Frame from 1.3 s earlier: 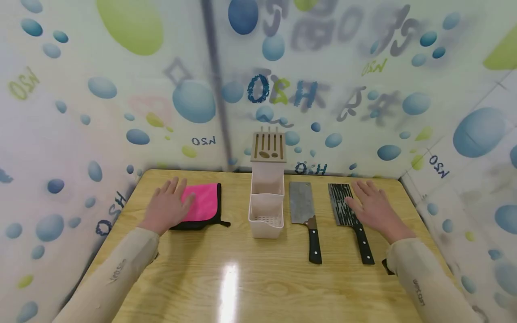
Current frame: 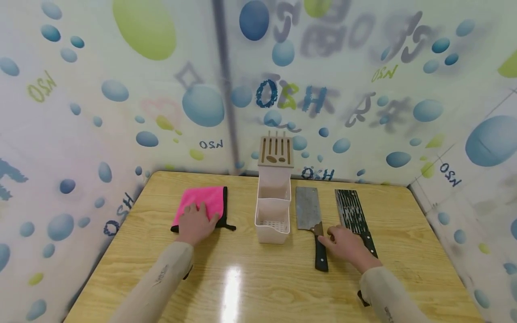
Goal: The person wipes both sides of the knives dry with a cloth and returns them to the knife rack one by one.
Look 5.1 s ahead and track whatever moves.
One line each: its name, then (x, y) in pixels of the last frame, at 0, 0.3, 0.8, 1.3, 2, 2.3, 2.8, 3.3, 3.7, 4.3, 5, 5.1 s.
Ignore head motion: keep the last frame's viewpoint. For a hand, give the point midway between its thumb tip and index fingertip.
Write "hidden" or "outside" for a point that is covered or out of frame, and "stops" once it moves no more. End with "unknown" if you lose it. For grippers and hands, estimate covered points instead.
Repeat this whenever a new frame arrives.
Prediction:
pink cloth with black trim: (202, 203) (202, 202) (203, 202) (207, 202) (210, 201) (213, 192) (221, 171) (245, 145) (259, 139) (257, 138) (258, 133) (259, 133)
silver cleaver with black handle: (312, 219) (312, 219) (312, 219) (311, 219) (315, 214) (317, 208) (327, 183) (307, 172) (290, 174) (287, 176) (283, 169) (283, 169)
left hand: (206, 212) (209, 212) (211, 216) (212, 217) (206, 214) (203, 200) (211, 181) (232, 151) (246, 144) (262, 149) (261, 143) (263, 144)
right hand: (320, 241) (317, 249) (314, 250) (316, 248) (318, 236) (320, 230) (328, 211) (312, 205) (298, 205) (295, 206) (287, 199) (287, 198)

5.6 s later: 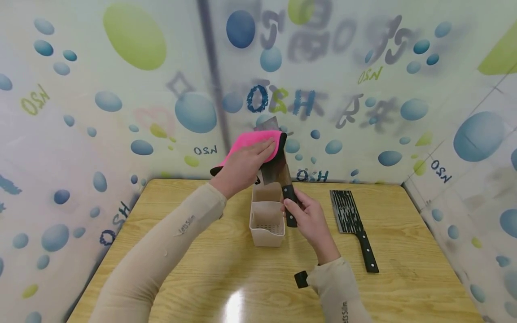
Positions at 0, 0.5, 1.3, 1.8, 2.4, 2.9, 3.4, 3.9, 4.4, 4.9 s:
pink cloth with black trim: (252, 144) (255, 152) (252, 159) (246, 157) (245, 148) (243, 141) (241, 135) (242, 137) (244, 142) (248, 148)
left hand: (262, 153) (270, 166) (265, 173) (257, 167) (255, 157) (248, 149) (242, 144) (245, 147) (253, 154) (258, 159)
right hand: (280, 195) (281, 192) (286, 187) (282, 190) (282, 193) (280, 197) (278, 200) (278, 197) stops

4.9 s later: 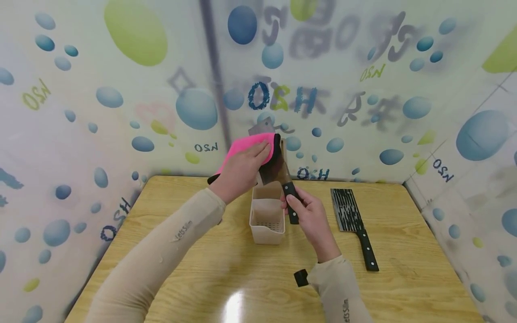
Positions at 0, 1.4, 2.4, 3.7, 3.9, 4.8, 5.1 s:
pink cloth with black trim: (249, 145) (257, 160) (262, 168) (256, 156) (255, 155) (246, 143) (244, 139)
silver cleaver with black handle: (277, 168) (282, 161) (281, 152) (278, 162) (277, 162) (274, 170) (271, 170)
left hand: (259, 157) (266, 173) (283, 187) (275, 169) (273, 166) (259, 151) (255, 147)
right hand: (281, 193) (288, 186) (289, 184) (286, 189) (285, 189) (283, 194) (283, 195)

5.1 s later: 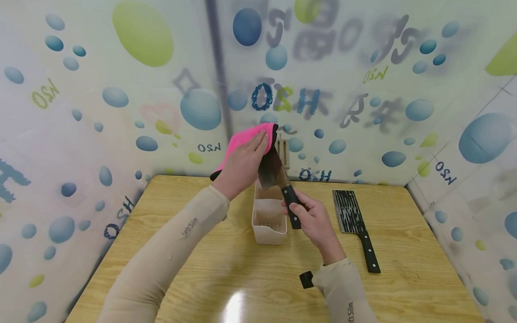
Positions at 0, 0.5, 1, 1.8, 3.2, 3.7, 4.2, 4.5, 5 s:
pink cloth with black trim: (247, 139) (246, 133) (248, 137) (254, 151) (263, 152) (260, 145) (258, 149) (259, 155) (264, 164)
silver cleaver with black handle: (274, 170) (272, 169) (275, 169) (284, 167) (285, 163) (280, 166) (283, 166) (285, 165) (286, 159)
left hand: (258, 148) (252, 144) (256, 150) (269, 161) (273, 166) (265, 158) (269, 159) (275, 166) (283, 178)

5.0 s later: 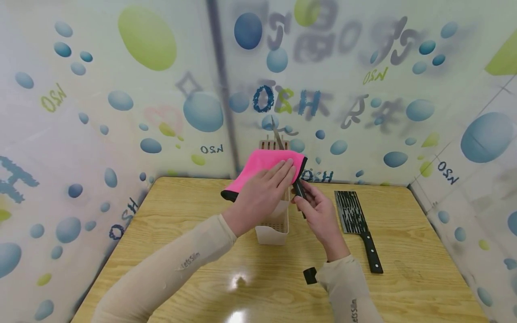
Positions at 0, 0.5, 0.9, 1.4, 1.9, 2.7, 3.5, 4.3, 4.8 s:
pink cloth with black trim: (265, 164) (266, 166) (264, 166) (264, 170) (264, 171) (261, 169) (256, 164) (248, 157) (242, 151)
silver cleaver with black handle: (287, 160) (286, 158) (289, 162) (287, 157) (288, 157) (286, 159) (277, 165) (281, 171) (276, 170)
left hand: (284, 178) (286, 181) (285, 180) (284, 182) (284, 186) (284, 182) (277, 175) (269, 166) (260, 154)
right hand: (293, 188) (298, 187) (297, 194) (297, 194) (296, 191) (295, 194) (292, 199) stops

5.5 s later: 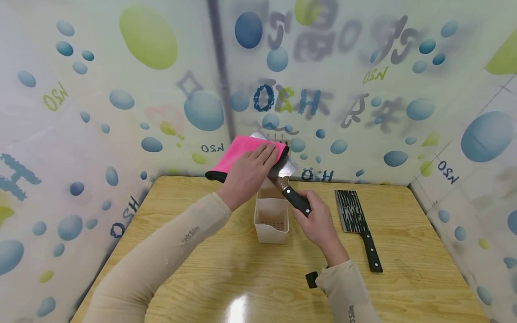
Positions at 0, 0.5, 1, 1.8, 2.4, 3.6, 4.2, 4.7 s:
pink cloth with black trim: (246, 151) (242, 149) (238, 145) (240, 149) (247, 153) (257, 158) (260, 166) (261, 175)
left hand: (266, 159) (263, 156) (256, 152) (258, 159) (267, 165) (277, 177) (280, 185) (284, 192)

